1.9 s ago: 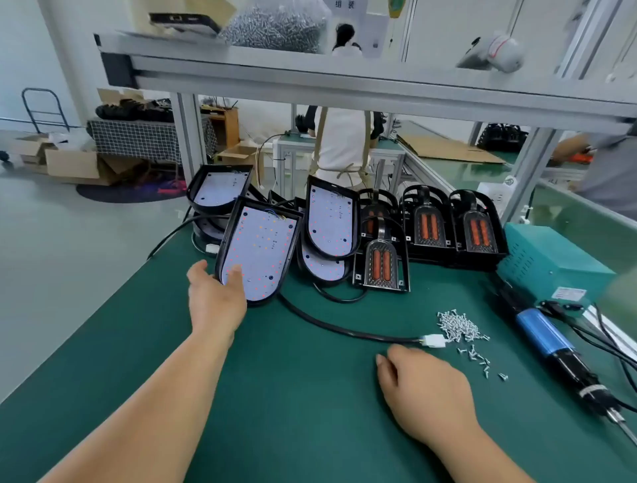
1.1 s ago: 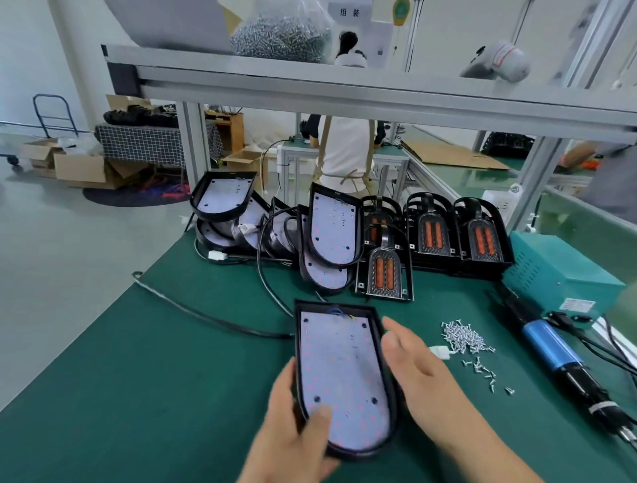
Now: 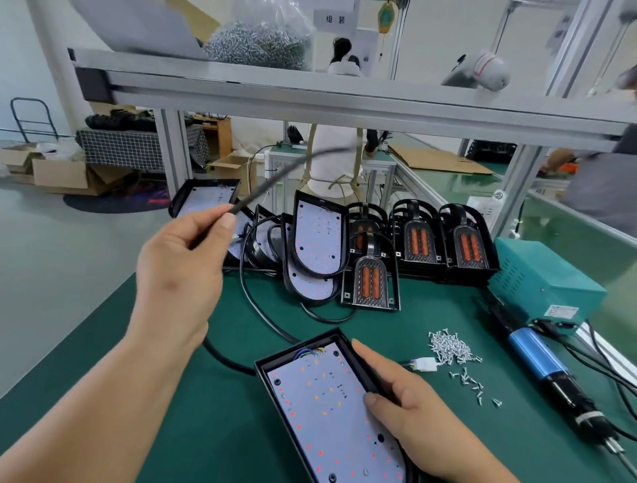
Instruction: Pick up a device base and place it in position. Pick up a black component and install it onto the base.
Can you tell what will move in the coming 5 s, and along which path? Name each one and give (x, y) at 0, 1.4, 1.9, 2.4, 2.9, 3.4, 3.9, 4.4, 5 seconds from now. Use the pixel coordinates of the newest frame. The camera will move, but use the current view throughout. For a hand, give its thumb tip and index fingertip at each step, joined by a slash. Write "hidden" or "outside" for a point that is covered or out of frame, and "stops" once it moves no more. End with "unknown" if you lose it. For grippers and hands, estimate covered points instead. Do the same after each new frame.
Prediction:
black device base with white LED board and cable: (336, 418) (333, 394) (340, 381) (349, 392) (349, 392) (349, 392) (344, 408) (339, 408) (329, 371)
black component with two orange strips: (370, 279) (370, 279) (370, 279) (384, 260) (364, 286) (349, 360) (339, 384) (330, 394) (319, 365)
left hand: (227, 211)/(234, 206) (306, 340)/(316, 339) (299, 336)/(313, 314) (296, 336)/(309, 311) (336, 284)/(357, 276) (336, 319)/(329, 337) (306, 340)/(312, 317) (312, 352)/(332, 359) (305, 351)/(304, 331)
right hand: (366, 393)/(349, 340) (359, 355)/(335, 322) (401, 268)/(409, 288) (415, 255)/(418, 271) (391, 304)/(391, 318) (366, 405)/(375, 350) (360, 430)/(361, 377) (368, 439)/(361, 378) (377, 376)/(370, 365)

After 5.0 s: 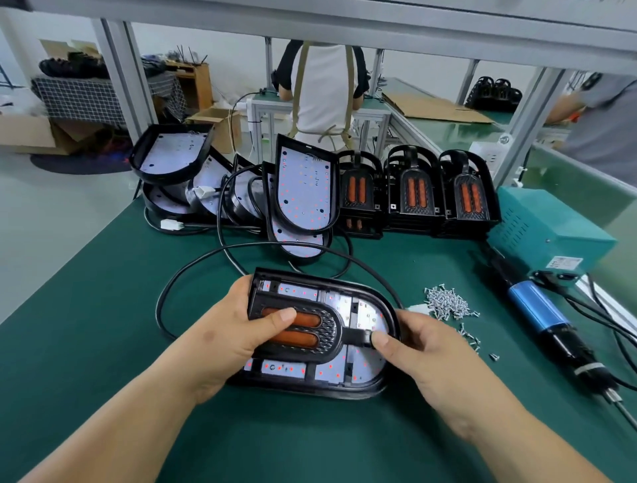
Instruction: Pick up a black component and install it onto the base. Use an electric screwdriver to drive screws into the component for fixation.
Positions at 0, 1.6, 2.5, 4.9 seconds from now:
black device base with white LED board and cable: (317, 336) (373, 330) (373, 330) hidden
black component with two orange strips: (304, 331) (373, 322) (373, 322) hidden
blue and black electric screwdriver: (544, 317) outside hidden hidden
left hand: (290, 313)/(289, 291) (434, 298)/(440, 305) unknown
right hand: (370, 336)/(362, 325) outside/(627, 268) unknown

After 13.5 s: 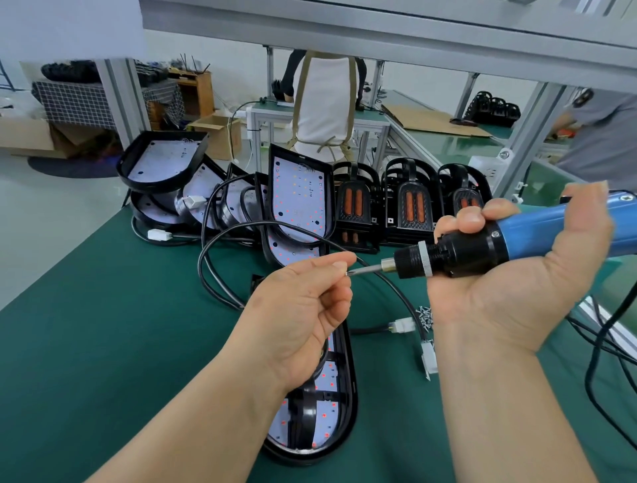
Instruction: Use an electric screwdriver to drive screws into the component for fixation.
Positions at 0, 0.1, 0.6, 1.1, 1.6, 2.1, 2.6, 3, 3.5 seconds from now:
black device base with white LED board and cable: (314, 388) (314, 388) (314, 388) (298, 366) (299, 367) (296, 366) stops
black component with two orange strips: (314, 373) (314, 373) (314, 373) (300, 334) stops
blue and black electric screwdriver: hidden hidden hidden (415, 228) (384, 223) (365, 211) (351, 220) (352, 215) (352, 209)
small silver screw: (347, 273) (347, 274) (313, 282) (282, 290) (266, 294) (259, 295) (249, 296) stops
left hand: (342, 269)/(357, 261) (342, 270)/(356, 263) (313, 212)/(290, 212) (304, 336)/(291, 315) (296, 338)/(284, 317) (302, 337)/(287, 316) stops

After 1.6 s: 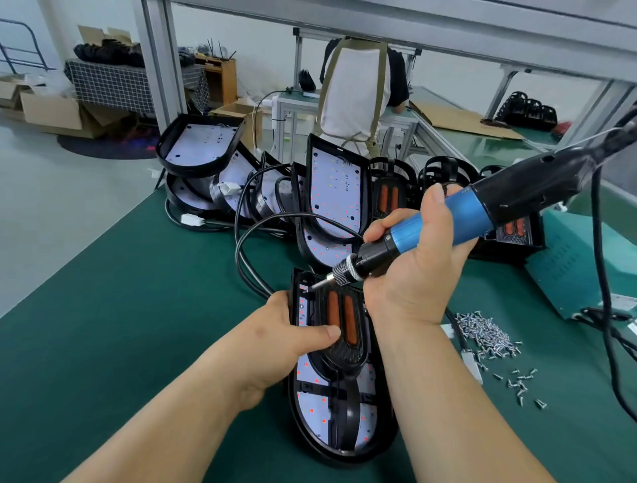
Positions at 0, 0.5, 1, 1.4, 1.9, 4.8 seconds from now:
black device base with white LED board and cable: (338, 367) (337, 366) (337, 368) (335, 368) (336, 367) (346, 327)
black component with two orange strips: (340, 332) (342, 333) (341, 336) (339, 336) (340, 335) (350, 309)
blue and black electric screwdriver: (443, 224) (429, 210) (419, 219) (420, 213) (419, 207) hidden
left hand: (334, 336)/(319, 313) (342, 336)/(322, 312) (342, 334)/(322, 314) (341, 334)/(322, 314) (342, 333)/(322, 313) (467, 316)/(469, 331)
right hand: (425, 191)/(436, 192) (402, 177)/(419, 173) (379, 193)/(416, 183) (381, 185)/(412, 180) (378, 184)/(406, 178) unknown

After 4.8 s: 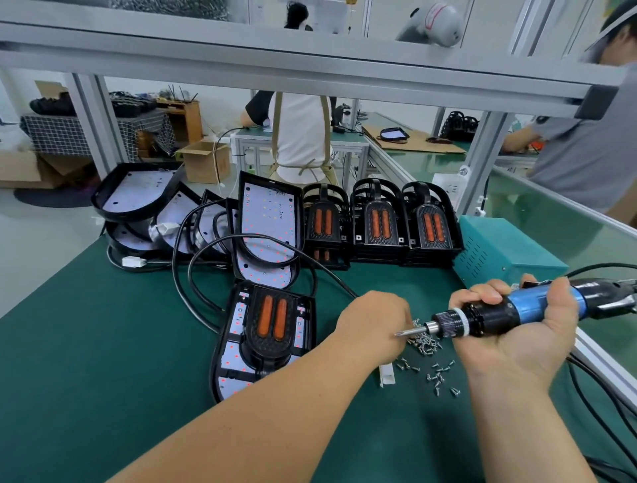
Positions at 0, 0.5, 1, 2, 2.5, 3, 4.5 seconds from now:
black device base with white LED board and cable: (261, 341) (261, 341) (261, 341) (261, 341) (261, 341) (266, 356) (264, 354)
blue and black electric screwdriver: hidden (520, 304) (526, 304) hidden hidden (438, 309) (359, 317)
small silver screw: hidden (381, 330) (381, 328) (374, 331) (343, 350) (309, 371) hidden
left hand: (390, 321)/(391, 334) (369, 319)/(380, 305) (373, 328)/(389, 306) (369, 328)/(381, 313) (337, 282)/(307, 239) (289, 392)/(250, 315) (283, 381)/(261, 334)

